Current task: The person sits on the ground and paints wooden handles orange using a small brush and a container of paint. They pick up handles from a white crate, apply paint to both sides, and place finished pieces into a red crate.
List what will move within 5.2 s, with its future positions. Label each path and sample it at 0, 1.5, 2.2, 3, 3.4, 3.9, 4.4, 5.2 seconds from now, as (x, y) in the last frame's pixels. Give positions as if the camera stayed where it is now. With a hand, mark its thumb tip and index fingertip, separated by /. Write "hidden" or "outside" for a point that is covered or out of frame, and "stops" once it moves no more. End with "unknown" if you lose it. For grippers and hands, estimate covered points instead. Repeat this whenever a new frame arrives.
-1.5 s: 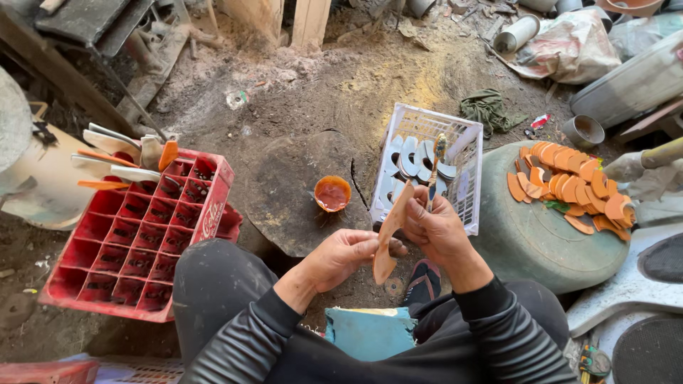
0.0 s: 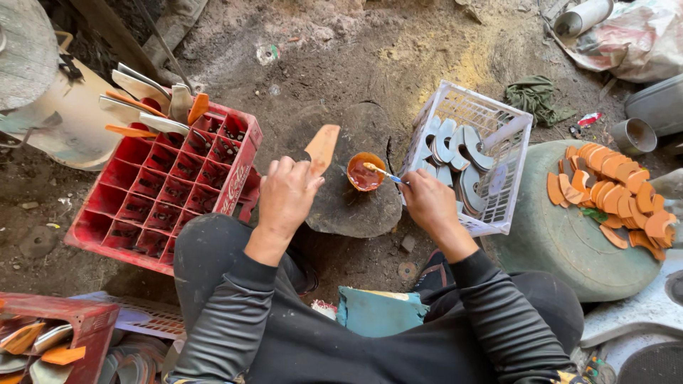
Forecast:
curved wooden handle piece: (318, 156) (330, 167) (326, 164) (335, 164) (345, 169) (358, 171) (364, 175) (370, 176)
small brush with blue and white handle: (388, 176) (399, 169) (396, 181) (407, 156) (401, 165) (377, 190) (398, 172) (410, 164)
left hand: (321, 183)/(307, 174) (329, 192)/(317, 179) (324, 189)/(315, 169) (328, 192)/(320, 173) (334, 195)/(329, 179) (347, 193)/(344, 182) (350, 197)/(347, 179) (352, 200)/(351, 183)
right hand: (401, 185)/(407, 184) (411, 186)/(418, 187) (410, 192)/(418, 194) (421, 182)/(418, 188) (414, 190)/(410, 191) (401, 200)/(405, 201) (411, 194)/(416, 197) (421, 182)/(427, 189)

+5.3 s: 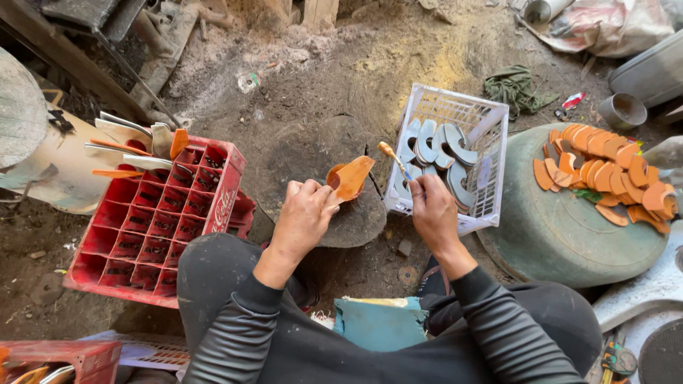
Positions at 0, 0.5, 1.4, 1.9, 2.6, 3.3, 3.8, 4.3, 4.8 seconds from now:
curved wooden handle piece: (349, 183) (351, 182) (355, 185) (354, 185) (346, 182) (305, 170) (303, 169) (324, 176) (327, 177)
small brush with blue and white handle: (399, 164) (400, 162) (392, 167) (385, 175) (368, 192) (360, 189) (363, 172) (360, 185) (383, 163)
left hand: (336, 207)/(333, 191) (337, 207)/(333, 190) (339, 211)/(336, 195) (339, 211)/(336, 192) (336, 207)/(331, 189) (293, 181)/(310, 186) (294, 181)/(311, 184) (305, 181)/(329, 186) (305, 184)/(330, 188)
right hand: (412, 179)/(418, 186) (413, 179)/(418, 185) (407, 182)/(414, 186) (399, 189)/(404, 193) (390, 200)/(394, 201) (370, 193)/(380, 192) (379, 183)/(377, 189) (370, 196)/(374, 197) (391, 179)/(399, 188)

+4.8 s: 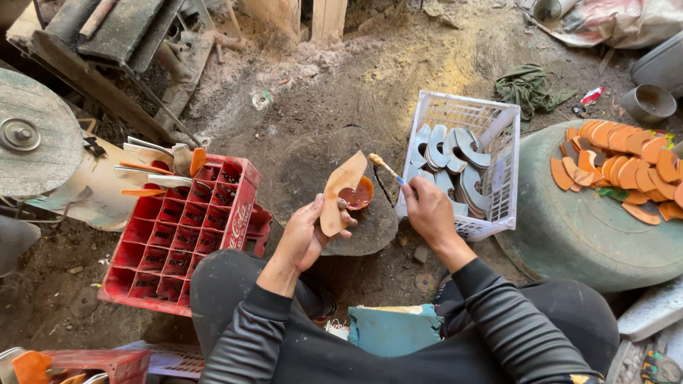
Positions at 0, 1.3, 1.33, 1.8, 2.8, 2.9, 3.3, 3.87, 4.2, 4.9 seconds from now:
curved wooden handle piece: (337, 189) (321, 181) (321, 181) (309, 177) (310, 177) (309, 177) (316, 179) (321, 180) (337, 184) (342, 184)
small brush with blue and white handle: (392, 173) (374, 192) (374, 193) (376, 179) (371, 184) (372, 182) (377, 169) (379, 174) (373, 192) (387, 187)
left hand: (316, 196)/(341, 199) (316, 193)/(328, 195) (316, 193)/(328, 195) (303, 188)/(317, 188) (303, 186)/(317, 187) (303, 187)/(318, 188) (309, 188)/(323, 190) (312, 190)/(328, 192) (316, 193)/(341, 195) (319, 193)/(344, 195)
right hand: (401, 188)/(409, 197) (389, 202)/(395, 198) (389, 201)/(396, 199) (389, 198)/(394, 198) (387, 197)/(388, 202) (389, 195)/(389, 201) (395, 190)/(392, 194) (396, 189)/(393, 195) (386, 204)/(389, 201) (403, 200)/(409, 203)

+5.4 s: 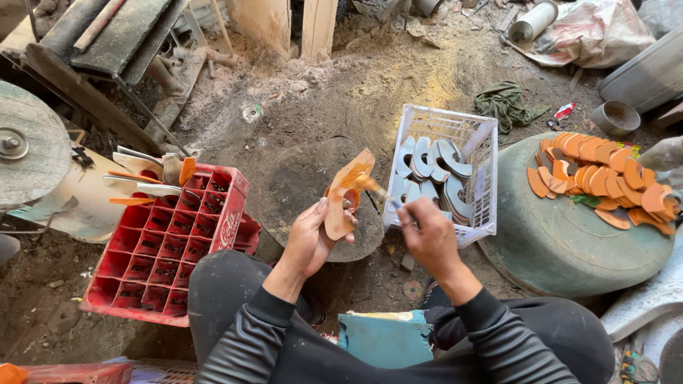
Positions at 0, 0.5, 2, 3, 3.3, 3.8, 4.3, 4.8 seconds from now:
curved wooden handle piece: (341, 189) (351, 195) stops
small brush with blue and white handle: (384, 195) (371, 208) (372, 212) (374, 208) (380, 199) (415, 175) (397, 191) (416, 174)
left hand: (320, 198)/(347, 195) (330, 201)/(354, 203) stops
right hand: (402, 209)/(407, 213) (385, 225)/(391, 226) (387, 226)/(394, 226) (388, 223)/(395, 226) (394, 214)/(401, 216) (423, 192)/(428, 199) (409, 206)/(416, 210) (427, 191)/(432, 196)

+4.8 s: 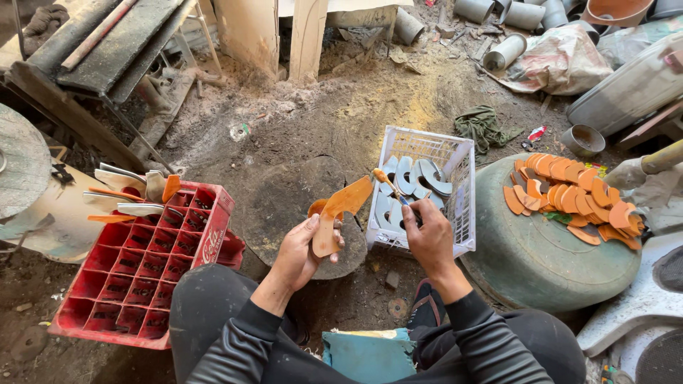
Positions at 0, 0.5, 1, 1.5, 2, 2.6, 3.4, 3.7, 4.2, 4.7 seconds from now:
curved wooden handle piece: (335, 210) (336, 212) (330, 208) (351, 211) (373, 245) (379, 266) (312, 220) (294, 214) (286, 213) (286, 209)
small brush with blue and white handle: (396, 191) (371, 213) (376, 212) (413, 200) (442, 196) (436, 207) (395, 199) (353, 220) (341, 224) (345, 207)
left hand: (312, 214)/(336, 217) (316, 216)/(338, 220) (338, 230)/(346, 220) (369, 263)/(363, 217) (366, 250)/(386, 253) (352, 260)/(405, 276) (314, 227)/(320, 221) (302, 226)/(303, 218) (289, 221)/(294, 217) (281, 215)/(295, 218)
right hand: (406, 207)/(411, 212) (380, 224)/(386, 227) (375, 236)/(365, 241) (399, 224)/(392, 223) (425, 230)/(412, 221) (426, 245)/(416, 233) (398, 216)/(404, 217) (364, 228)/(371, 225) (350, 228)/(358, 229) (359, 212)/(365, 210)

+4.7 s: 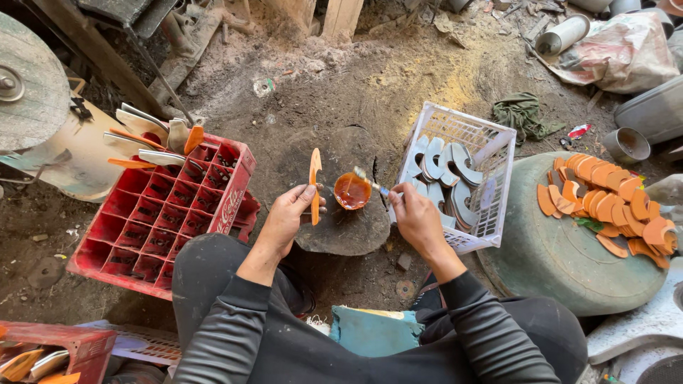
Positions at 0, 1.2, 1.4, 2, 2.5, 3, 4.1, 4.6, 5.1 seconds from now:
curved wooden handle piece: (315, 181) (342, 191) (340, 190) (345, 191) (348, 192) (330, 178) (318, 177) stops
small brush with blue and white handle: (377, 187) (364, 199) (386, 183) (364, 201) (393, 178) (379, 186) (374, 195) (375, 197) (382, 181)
left hand: (310, 187)/(323, 191) (320, 193)/(347, 204) (320, 194)/(347, 204) (325, 197)/(349, 204) (329, 198)/(353, 206) (317, 190)/(337, 194) (311, 186)/(327, 184) stops
right hand: (391, 193)/(397, 191) (384, 209)/(391, 211) (393, 203)/(398, 210) (381, 216)/(388, 216) (402, 198)/(406, 206) (391, 198)/(397, 200) (385, 205)/(393, 204) (388, 205)/(396, 209) (396, 194)/(394, 201)

